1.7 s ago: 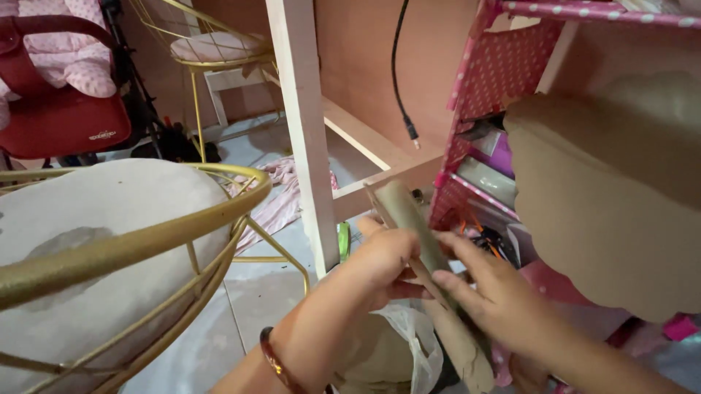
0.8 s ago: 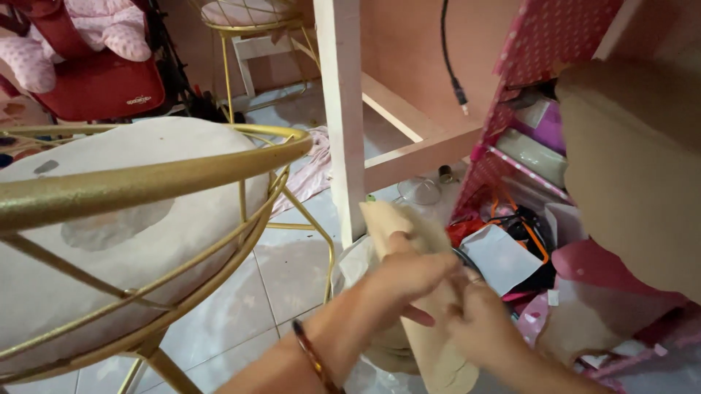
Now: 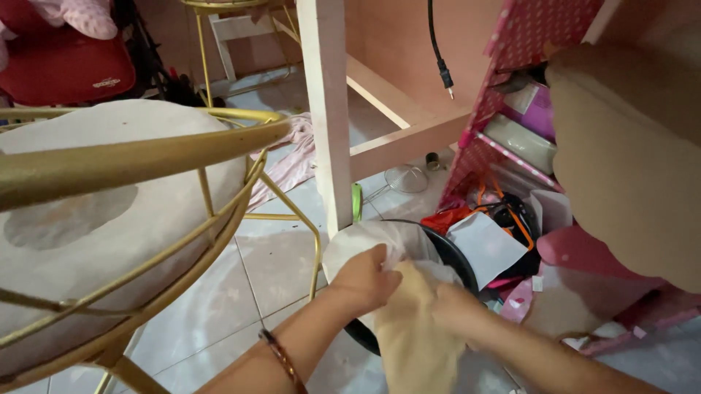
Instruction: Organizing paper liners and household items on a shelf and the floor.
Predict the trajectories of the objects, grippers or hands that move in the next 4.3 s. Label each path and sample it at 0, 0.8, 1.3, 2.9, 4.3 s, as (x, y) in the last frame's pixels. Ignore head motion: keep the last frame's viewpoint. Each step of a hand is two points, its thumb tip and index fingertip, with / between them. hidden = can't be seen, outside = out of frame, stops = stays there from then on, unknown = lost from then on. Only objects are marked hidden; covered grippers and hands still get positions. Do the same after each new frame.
stack of brown scalloped paper liners: (418, 328) (427, 289) (379, 290) hidden hidden
stack of brown scalloped paper liners: (633, 164) (633, 164) (633, 164) (685, 133) (684, 117)
white plastic bag: (378, 257) (386, 260) (405, 270) hidden (415, 282)
left hand: (397, 277)/(390, 269) (428, 322)/(409, 302) (370, 233)/(359, 241) unknown
right hand: (435, 306)/(431, 301) (423, 256)/(416, 263) (375, 336)/(398, 286) (683, 199)/(669, 165) (700, 165)/(688, 151)

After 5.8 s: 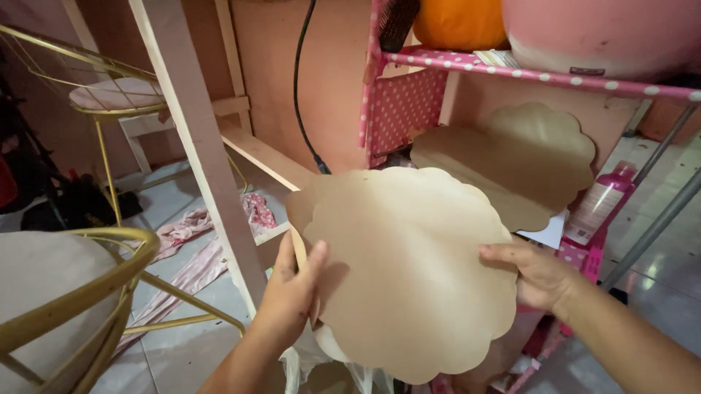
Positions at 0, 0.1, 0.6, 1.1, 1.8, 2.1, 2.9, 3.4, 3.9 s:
stack of brown scalloped paper liners: (407, 271) (402, 277) (411, 268) (416, 272) (397, 266) (394, 272) (399, 291) (393, 387) outside
white plastic bag: (329, 367) (329, 367) (329, 367) (329, 367) (329, 367) (329, 367) (329, 367) (309, 379) (304, 363)
left hand: (325, 249)/(310, 218) (303, 239)/(313, 224) (316, 274)/(286, 236) (335, 267)/(315, 260) (305, 247)/(294, 233) (303, 242)/(299, 217) (310, 293)/(282, 264) (309, 380)/(298, 370) (260, 353)/(264, 353)
right hand: (483, 249)/(458, 239) (486, 263)/(457, 251) (486, 250)/(465, 225) (486, 252)/(466, 224) (476, 272)/(451, 253) (464, 290)/(442, 266) (459, 299)/(446, 293) outside outside

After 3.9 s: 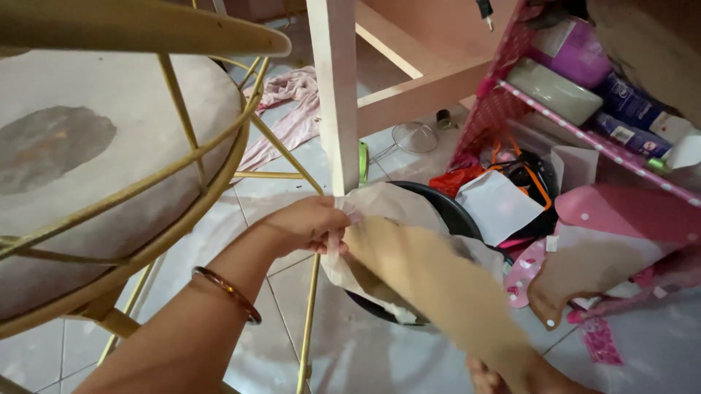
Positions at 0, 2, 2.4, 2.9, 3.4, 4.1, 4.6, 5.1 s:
stack of brown scalloped paper liners: (652, 49) outside outside (643, 125) (584, 165) (611, 154) (535, 144) (531, 141)
white plastic bag: (400, 235) (429, 186) stops
right hand: (485, 380)/(472, 362) (658, 113)/outside outside (657, 182)/(653, 144) (592, 240)/(606, 171) outside (638, 144)/(620, 119) (601, 177)/(566, 158)

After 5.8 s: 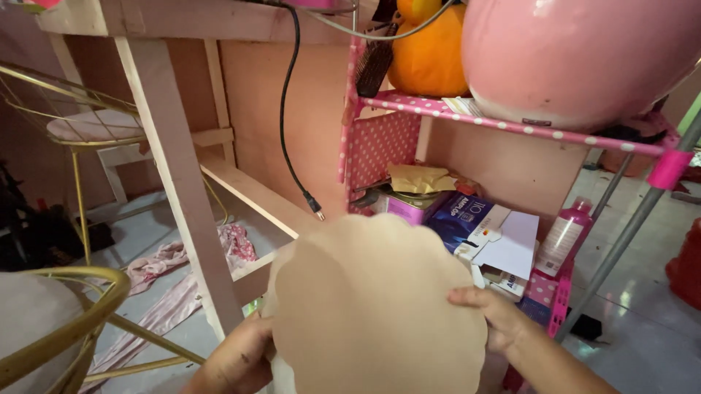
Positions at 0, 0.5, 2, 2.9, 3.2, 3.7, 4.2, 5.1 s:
stack of brown scalloped paper liners: (375, 312) (366, 358) (328, 359) outside outside outside outside hidden
white plastic bag: (291, 365) (291, 365) (291, 365) outside outside outside outside (372, 378)
left hand: (294, 326)/(308, 303) (284, 341)/(305, 332) (307, 364)/(286, 354) outside outside (285, 379)/(265, 378) (327, 324)/(317, 331) (349, 362)/(363, 354)
right hand: (451, 292)/(433, 293) (425, 342)/(421, 306) outside/(351, 352) outside outside outside outside/(335, 384) outside/(403, 382)

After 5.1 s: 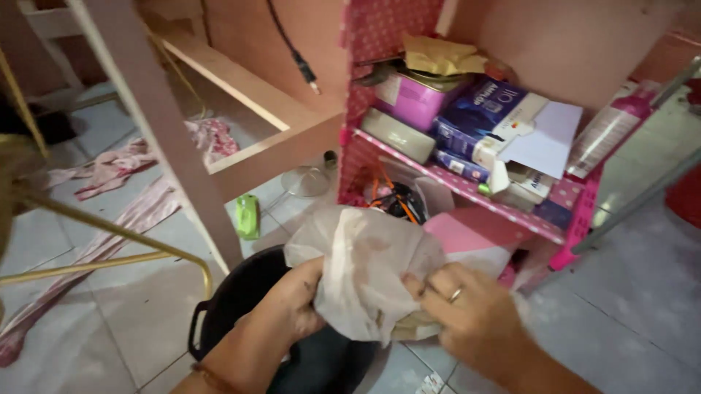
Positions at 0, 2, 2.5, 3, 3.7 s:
white plastic bag: (372, 274) (468, 226) stops
black plastic basin: (290, 328) hidden hidden (269, 362) (269, 362)
white sheet of paper: (382, 242) (382, 242) (375, 252) (380, 248) (297, 345)
right hand: (441, 321)/(408, 279) (410, 291)/(412, 279) (385, 325)/(387, 313) (383, 271)/(379, 272) (288, 342)/(286, 309)

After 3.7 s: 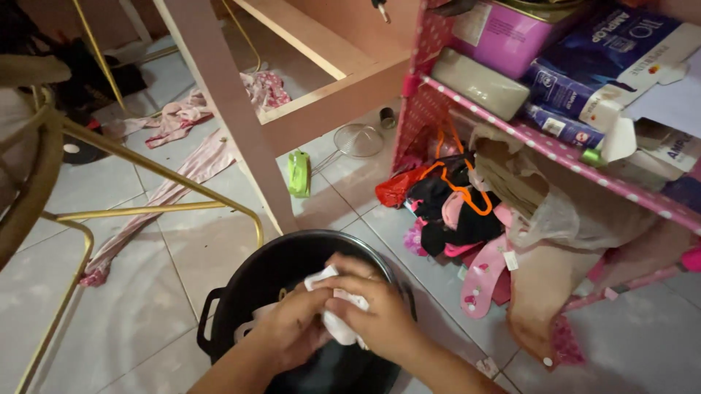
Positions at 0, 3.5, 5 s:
black plastic basin: (307, 317) hidden (402, 243)
white sheet of paper: (340, 309) (531, 260) (625, 226)
right hand: (330, 303)/(329, 269) (526, 258)/(522, 249) (607, 230)/(599, 138)

